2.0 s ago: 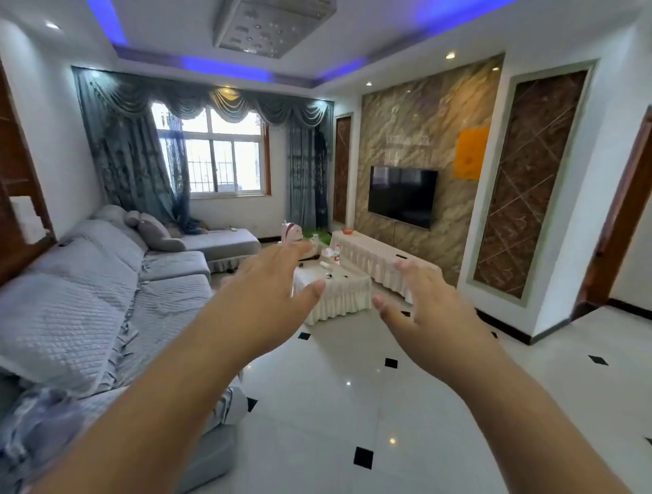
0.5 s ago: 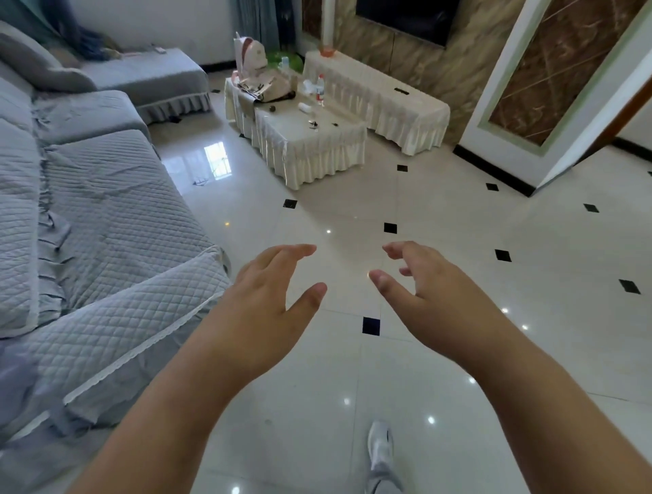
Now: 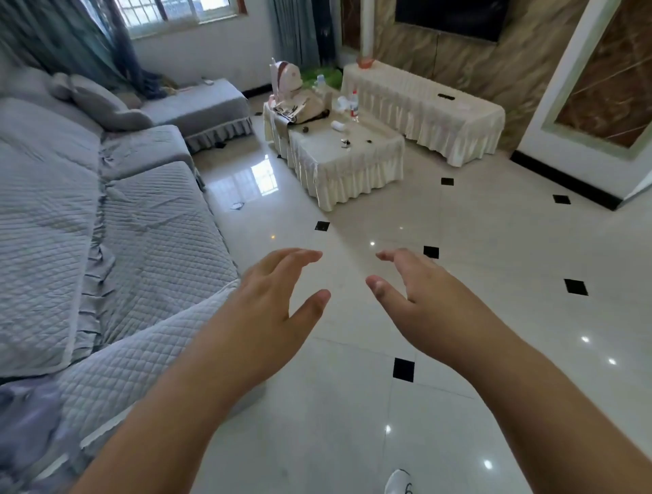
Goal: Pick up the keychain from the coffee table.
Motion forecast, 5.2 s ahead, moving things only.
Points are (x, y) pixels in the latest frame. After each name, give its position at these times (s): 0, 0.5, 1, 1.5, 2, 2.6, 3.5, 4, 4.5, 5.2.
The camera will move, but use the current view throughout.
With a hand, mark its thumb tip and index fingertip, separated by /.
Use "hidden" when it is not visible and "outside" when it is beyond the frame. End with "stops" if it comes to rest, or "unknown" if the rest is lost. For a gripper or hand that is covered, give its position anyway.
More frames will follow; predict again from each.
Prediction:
left hand: (327, 292)/(324, 250) (372, 199)/(365, 180) (334, 131)/(333, 129) (331, 96)/(331, 98) (343, 61)/(338, 59) (348, 57)/(345, 58) (353, 39)/(351, 39) (354, 38)/(346, 39) (350, 38)/(345, 38) (357, 39)/(350, 41)
right hand: (372, 274)/(378, 250) (408, 179)/(416, 164) (373, 116)/(384, 114) (373, 81)/(381, 80) (367, 55)/(368, 56) (373, 52)/(374, 53) (373, 39)/(374, 42) (365, 41)/(362, 45) (359, 40)/(359, 44) (366, 46)/(364, 51)

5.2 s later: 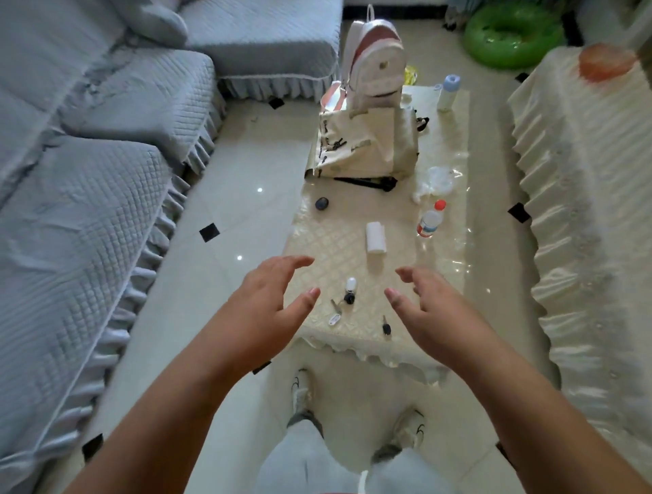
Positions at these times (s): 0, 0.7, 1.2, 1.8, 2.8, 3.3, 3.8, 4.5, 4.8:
keychain with black key and white fob: (350, 291) (350, 291) (350, 291) (353, 284) (369, 288) (366, 284) (361, 288) (368, 286) (388, 249)
single black-headed key: (386, 327) (386, 327) (386, 327) (386, 327) (386, 327) (386, 327) (385, 326) (385, 282) (420, 234)
left hand: (319, 290)/(315, 254) (347, 282)/(343, 268) (342, 308)/(342, 294) (353, 295)/(353, 293) (371, 288)/(370, 280) (366, 282)/(364, 279) (364, 282)/(361, 280) (372, 276)/(370, 274) (399, 236)/(396, 233)
right hand: (388, 286)/(397, 266) (386, 297)/(391, 286) (375, 306)/(379, 300) (370, 303)/(374, 298) (368, 282)/(368, 281) (374, 283)/(376, 282) (381, 329)/(389, 326) (383, 284)/(385, 282) (418, 238)/(409, 227)

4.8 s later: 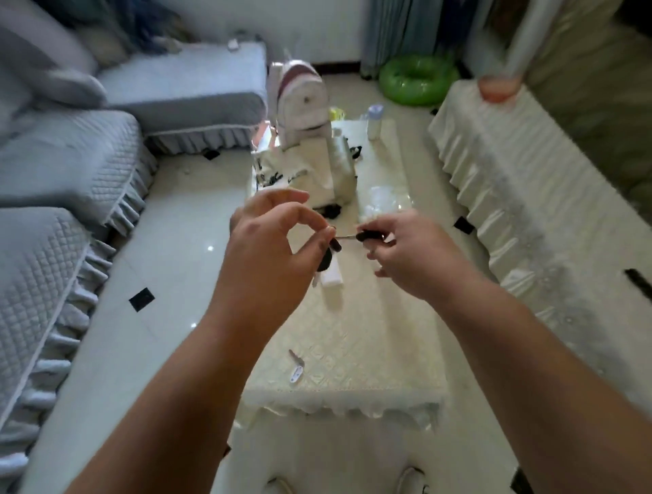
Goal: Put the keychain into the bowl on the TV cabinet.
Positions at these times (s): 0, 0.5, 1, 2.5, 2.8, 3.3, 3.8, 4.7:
keychain with black key and white fob: (327, 256) hidden hidden hidden hidden hidden hidden outside

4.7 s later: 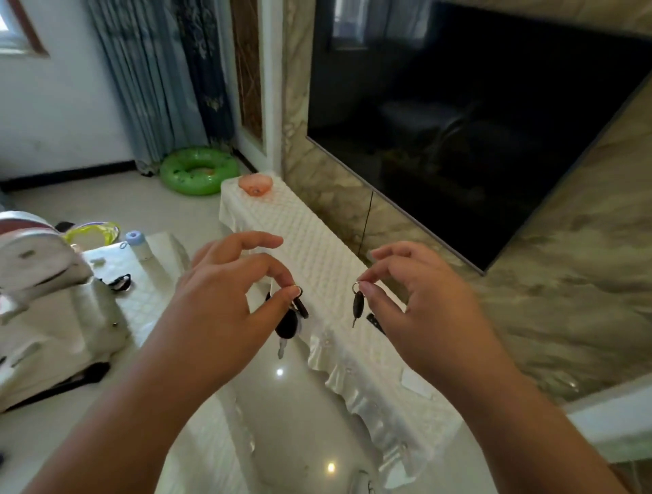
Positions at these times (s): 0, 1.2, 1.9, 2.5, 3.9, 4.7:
keychain with black key and white fob: (288, 321) (324, 186) (223, 135) (199, 106) (133, 57) (160, 31)
single black-headed key: (358, 305) (345, 173) (248, 127) (219, 102) (156, 62) (175, 36)
left hand: (297, 292)/(295, 287) (330, 162)/(328, 160) (222, 121)/(220, 117) (197, 89)/(195, 87) (130, 43)/(128, 42) (158, 18)/(157, 18)
right hand: (360, 286)/(357, 285) (346, 152)/(344, 153) (247, 118)/(246, 117) (218, 92)/(217, 90) (152, 54)/(151, 52) (174, 28)/(174, 28)

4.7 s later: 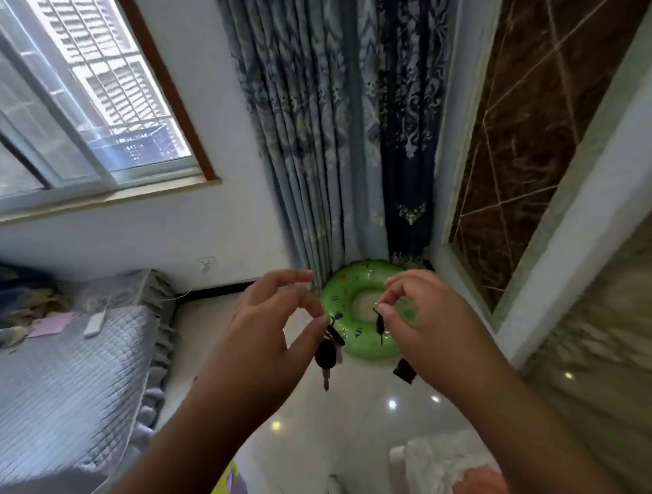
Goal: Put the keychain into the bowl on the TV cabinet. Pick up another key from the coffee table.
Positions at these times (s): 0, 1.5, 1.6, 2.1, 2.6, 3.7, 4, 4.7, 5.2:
keychain with black key and white fob: (327, 350) (564, 480) (572, 486) outside outside outside stops
single black-headed key: (380, 325) outside outside outside outside outside stops
left hand: (326, 324)/(323, 322) (562, 475)/(562, 472) (564, 485)/(565, 482) outside outside outside/(581, 488) outside outside unknown
right hand: (381, 306)/(383, 311) outside outside outside outside outside outside unknown

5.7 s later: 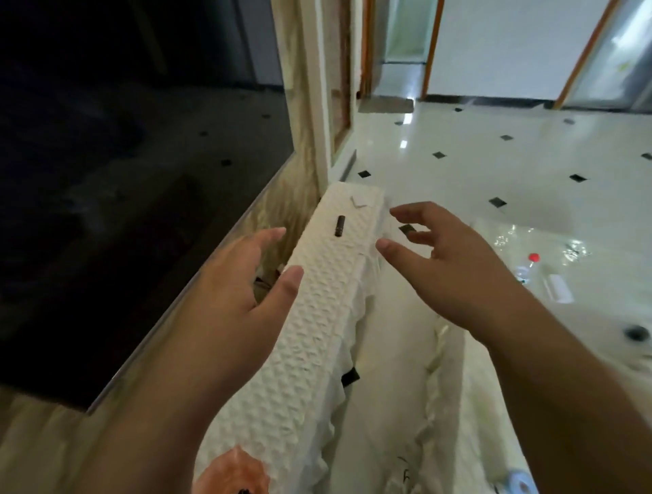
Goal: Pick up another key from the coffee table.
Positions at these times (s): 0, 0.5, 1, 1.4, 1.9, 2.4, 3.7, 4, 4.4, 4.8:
left hand: (303, 270)/(288, 224) (433, 161)/(425, 130) (458, 131)/(458, 117) (419, 99)/(423, 90) (396, 89)/(399, 81) (441, 49)/(441, 40) (470, 30)/(473, 27) (485, 14)/(486, 10) (521, 6)/(524, 0) (566, 2)/outside
right hand: (376, 236)/(390, 204) (461, 147)/(469, 128) (483, 148)/(492, 137) (445, 111)/(455, 103) (425, 88)/(437, 79) (465, 57)/(473, 49) (482, 35)/(490, 32) (490, 22)/(496, 18) (532, 17)/(544, 13) (584, 13)/(599, 11)

